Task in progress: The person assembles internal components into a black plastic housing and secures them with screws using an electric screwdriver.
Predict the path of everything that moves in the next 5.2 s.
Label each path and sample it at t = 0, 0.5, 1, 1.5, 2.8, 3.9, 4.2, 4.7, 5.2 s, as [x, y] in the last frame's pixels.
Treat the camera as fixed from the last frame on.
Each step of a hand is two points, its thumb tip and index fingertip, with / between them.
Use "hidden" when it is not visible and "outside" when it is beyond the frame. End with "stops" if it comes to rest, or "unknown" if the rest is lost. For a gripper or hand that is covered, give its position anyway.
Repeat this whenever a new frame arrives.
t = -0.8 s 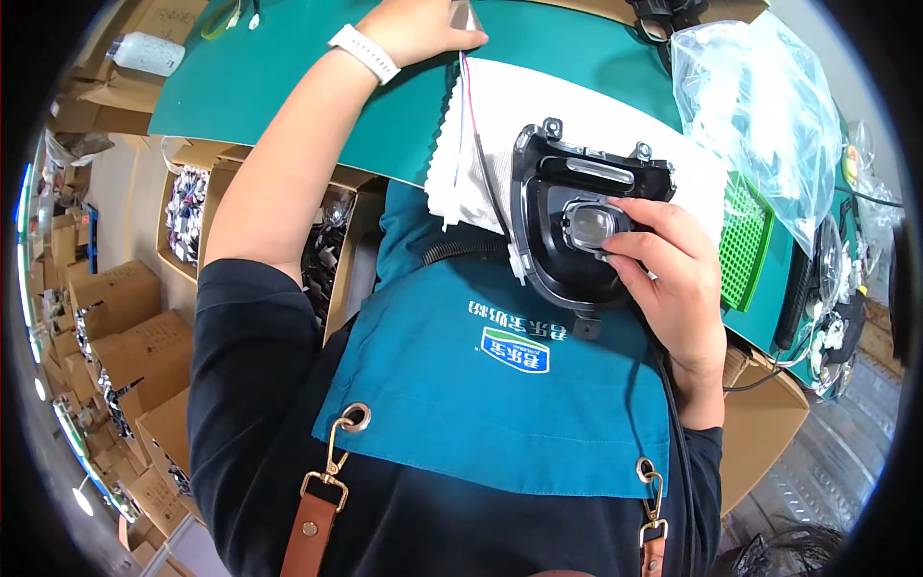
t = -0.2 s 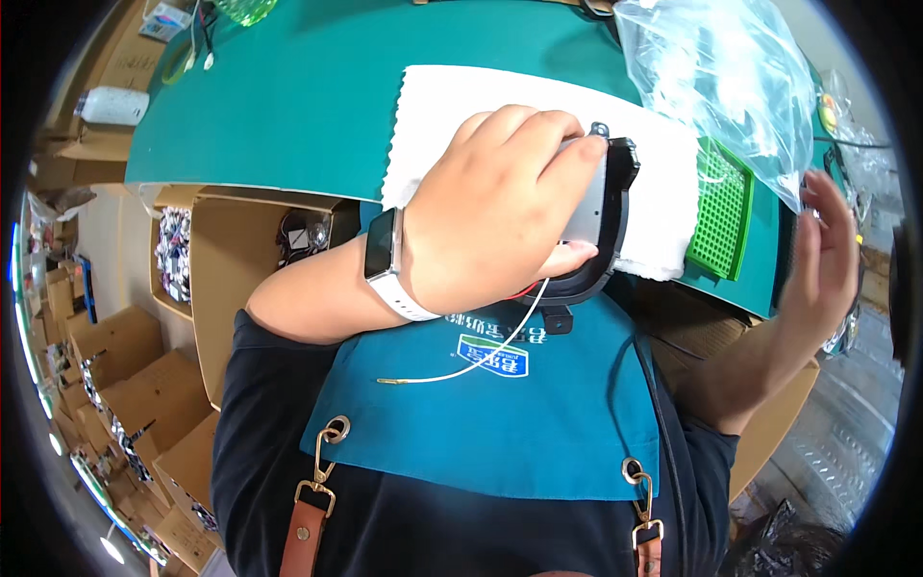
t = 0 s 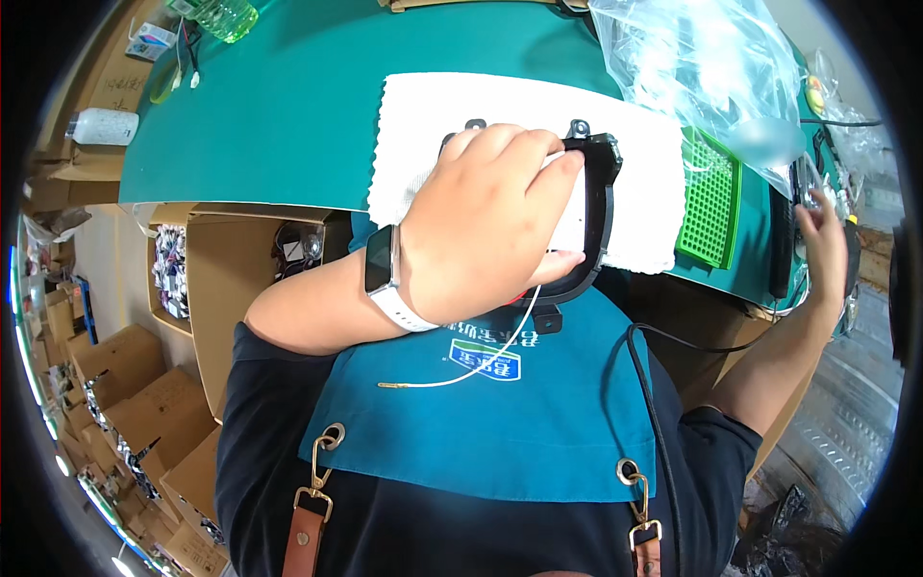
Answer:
black plastic housing: [537, 216] [522, 219] [518, 219] [514, 214] [545, 214] [546, 212] [533, 219] [518, 225] [518, 227]
black electric screwdriver: [780, 238] [809, 213] [867, 199] [860, 181] [768, 281] [775, 209] [891, 332] [865, 212] [849, 173]
left hand: [556, 246]/[578, 161] [543, 258]/[571, 171] [535, 252]/[559, 168] [535, 253]/[560, 169] [560, 249]/[576, 172] [568, 251]/[579, 192] [559, 267]/[576, 177] [448, 300]/[517, 246] [472, 254]/[519, 243]
right hand: [798, 209]/[809, 191] [804, 223]/[821, 209] [879, 237]/[859, 187] [862, 200]/[846, 171] [835, 456]/[862, 206] [814, 401]/[731, 102] unknown

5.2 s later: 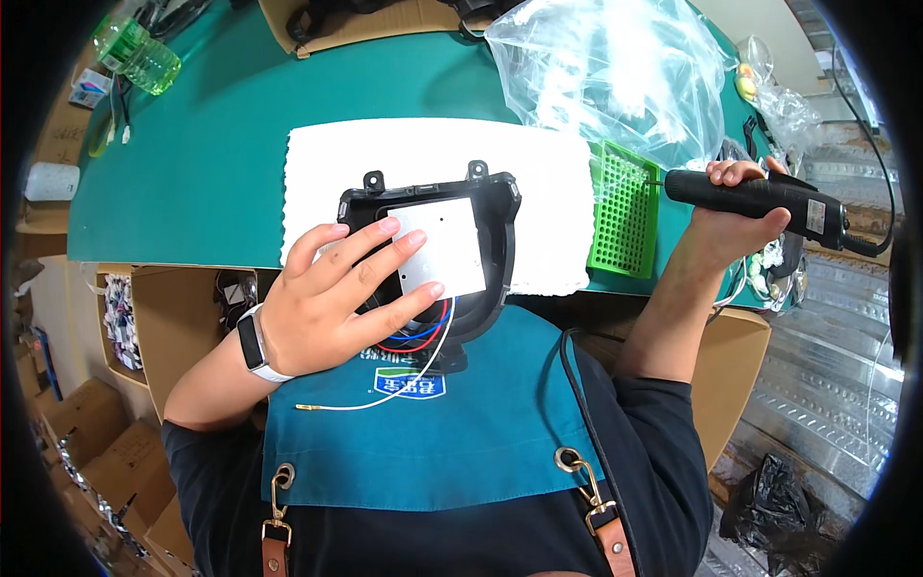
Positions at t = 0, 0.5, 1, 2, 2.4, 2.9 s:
black plastic housing: [430, 265] [430, 267] [458, 239] [458, 233] [461, 236] [405, 274]
square metal plate with wires: [437, 250] [437, 253] [459, 228] [460, 223] [457, 217] [352, 234]
black electric screwdriver: [753, 201] [753, 186] [800, 269] [411, 260] [515, 281] [743, 204]
left hand: [384, 300]/[426, 286] [397, 295]/[428, 293] [417, 275]/[452, 264] [439, 274]/[453, 264] [434, 278]/[465, 266] [389, 305]/[377, 276]
right hand: [793, 223]/[764, 153] [762, 163]/[770, 159] [853, 333]/[864, 275] [527, 442]/[371, 99] [646, 503]/[618, 93] [731, 199]/[758, 187]

